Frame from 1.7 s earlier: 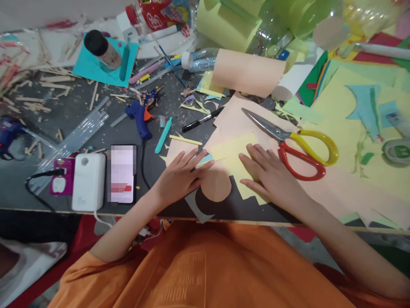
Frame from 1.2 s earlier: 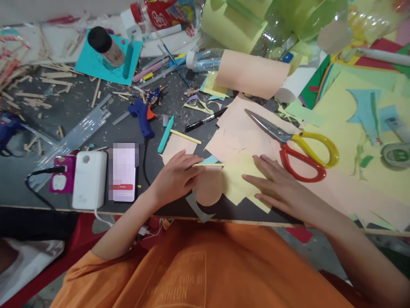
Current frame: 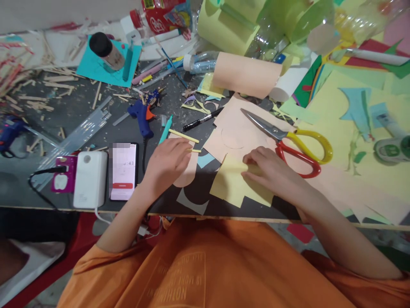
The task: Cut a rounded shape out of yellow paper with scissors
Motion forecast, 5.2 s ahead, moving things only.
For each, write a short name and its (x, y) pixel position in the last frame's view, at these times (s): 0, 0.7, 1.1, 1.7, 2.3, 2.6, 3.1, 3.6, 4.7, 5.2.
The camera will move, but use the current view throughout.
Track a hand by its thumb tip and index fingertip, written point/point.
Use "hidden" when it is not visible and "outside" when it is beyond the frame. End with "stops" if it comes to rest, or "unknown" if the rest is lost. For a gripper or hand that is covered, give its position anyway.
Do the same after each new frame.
yellow paper sheet: (238, 180) (220, 163) (220, 166) (219, 171) (223, 164) (224, 156) (225, 173) (224, 165) (227, 171) (226, 174)
thin yellow paper stick: (193, 151) hidden hidden (183, 147) stops
left hand: (189, 154)/(194, 151) (199, 154)/(200, 154) (196, 158)/(198, 159) (201, 169)/(212, 162) (202, 169)/(203, 142) (198, 163)/(189, 133) (207, 163)/(210, 145) (202, 142)/(201, 131) (202, 151)/(209, 151) (207, 155)/(212, 153)
right hand: (244, 170)/(246, 167) (241, 155)/(234, 141) (251, 159)/(239, 143) (248, 170)/(233, 163) (255, 160)/(248, 152) (256, 158)/(255, 147) (237, 164)/(237, 159) (234, 151)/(241, 148) (244, 152)/(233, 152) (235, 160)/(222, 153)

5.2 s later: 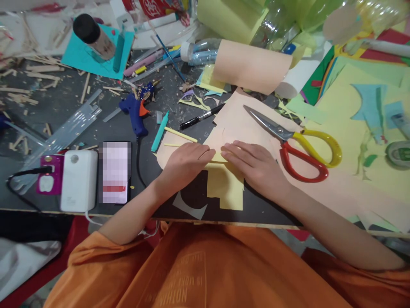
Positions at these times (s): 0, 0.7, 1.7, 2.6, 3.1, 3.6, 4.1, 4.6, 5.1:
left hand: (206, 156)/(211, 154) (216, 188)/(213, 163) (213, 187)/(213, 164) (219, 182)/(216, 160) (217, 181)/(218, 159) (212, 180)/(213, 161) (207, 181)/(210, 161) (212, 176)/(217, 161) (198, 173)/(201, 162)
right hand: (236, 162)/(222, 154) (230, 170)/(219, 160) (232, 172)/(217, 163) (230, 180)/(217, 165) (223, 176)/(213, 165) (249, 172)/(244, 171) (247, 172)/(243, 167) (231, 162)/(223, 153) (242, 162)/(239, 157)

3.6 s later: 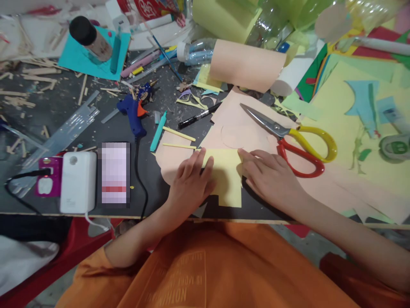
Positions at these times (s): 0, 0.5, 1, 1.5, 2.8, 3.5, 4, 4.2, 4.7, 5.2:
yellow paper sheet: (224, 174) (223, 174) (224, 175) (221, 173) (217, 112) (202, 92) (198, 91) (200, 91) (205, 94) (211, 86)
red and yellow scissors: (286, 135) (286, 135) (286, 135) (286, 135) (287, 139) (290, 146) (277, 186) (273, 184) (263, 179) (262, 178)
left hand: (211, 178)/(212, 159) (206, 179)/(208, 160) (211, 174)/(216, 159) (197, 171)/(200, 160) (194, 130)/(203, 126) (198, 131)/(197, 112) (198, 131)/(193, 108) (200, 132)/(193, 106) (209, 135)/(200, 114) (210, 137)/(202, 118)
right hand: (247, 169)/(242, 168) (245, 169)/(242, 164) (229, 159)/(221, 150) (240, 160)/(237, 155) (289, 153)/(292, 131) (281, 156)/(280, 145) (277, 201)/(267, 196) unknown

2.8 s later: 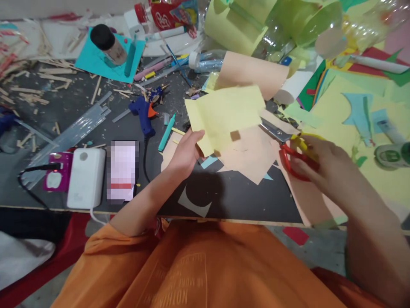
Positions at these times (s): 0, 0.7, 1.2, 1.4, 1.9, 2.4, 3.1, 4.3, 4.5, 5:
yellow paper sheet: (224, 115) (211, 97) (208, 96) (210, 96) (215, 99) (221, 92) (230, 90) (233, 97) (231, 94) (234, 104)
red and yellow scissors: (288, 144) (292, 150) (280, 187) (276, 185) (267, 180) (266, 179) (267, 182) (258, 180) stops
left hand: (202, 131)/(210, 129) (206, 133)/(204, 115) (206, 133)/(202, 112) (208, 134)/(202, 109) (217, 136)/(209, 117) (218, 138)/(210, 121) (217, 139)/(215, 129) (215, 139)/(212, 130) (215, 140)/(212, 132) (219, 145)/(212, 133)
right hand: (291, 157)/(294, 137) (283, 159)/(282, 150) (280, 201)/(270, 197) unknown

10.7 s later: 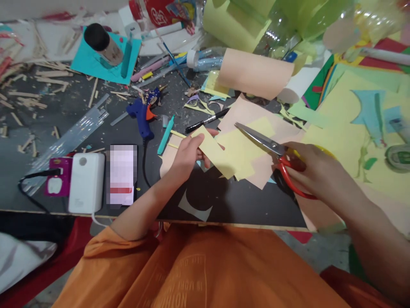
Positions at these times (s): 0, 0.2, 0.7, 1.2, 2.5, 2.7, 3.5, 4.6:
wide yellow paper strip: (213, 151) (214, 152) (212, 145) (224, 146) (221, 148) (221, 148) (225, 146) (226, 148)
left hand: (206, 134)/(219, 135) (208, 132)/(219, 138) (213, 133)/(216, 144) (232, 159)/(223, 152) (219, 146)/(220, 140) (218, 146)/(222, 140) (213, 142)/(213, 134) (225, 149)/(226, 151)
right hand: (281, 163)/(280, 150) (292, 158)/(288, 144) (221, 164)/(219, 170) (231, 142)/(239, 154) (232, 144)/(235, 153) (231, 144)/(235, 153) (238, 142)/(240, 153) (234, 141)/(239, 153)

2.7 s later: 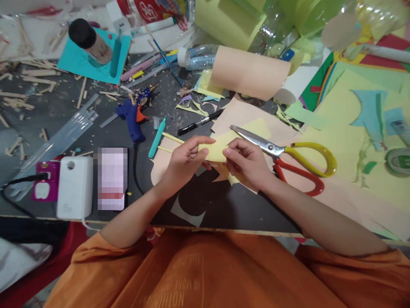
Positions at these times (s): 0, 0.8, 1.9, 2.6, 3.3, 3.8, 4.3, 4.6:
left hand: (210, 151)/(214, 144) (205, 146)/(205, 138) (216, 154)/(218, 156) (209, 150)/(212, 149) (207, 151)/(210, 150) (213, 149)/(213, 144) (207, 148)/(212, 155) (207, 146)/(209, 155)
right hand: (223, 149)/(228, 158) (229, 148)/(233, 158) (225, 147)/(231, 158) (230, 144)/(232, 154) (231, 145)/(233, 155) (230, 147)/(232, 156) (227, 149)/(230, 158) (232, 145)/(233, 154)

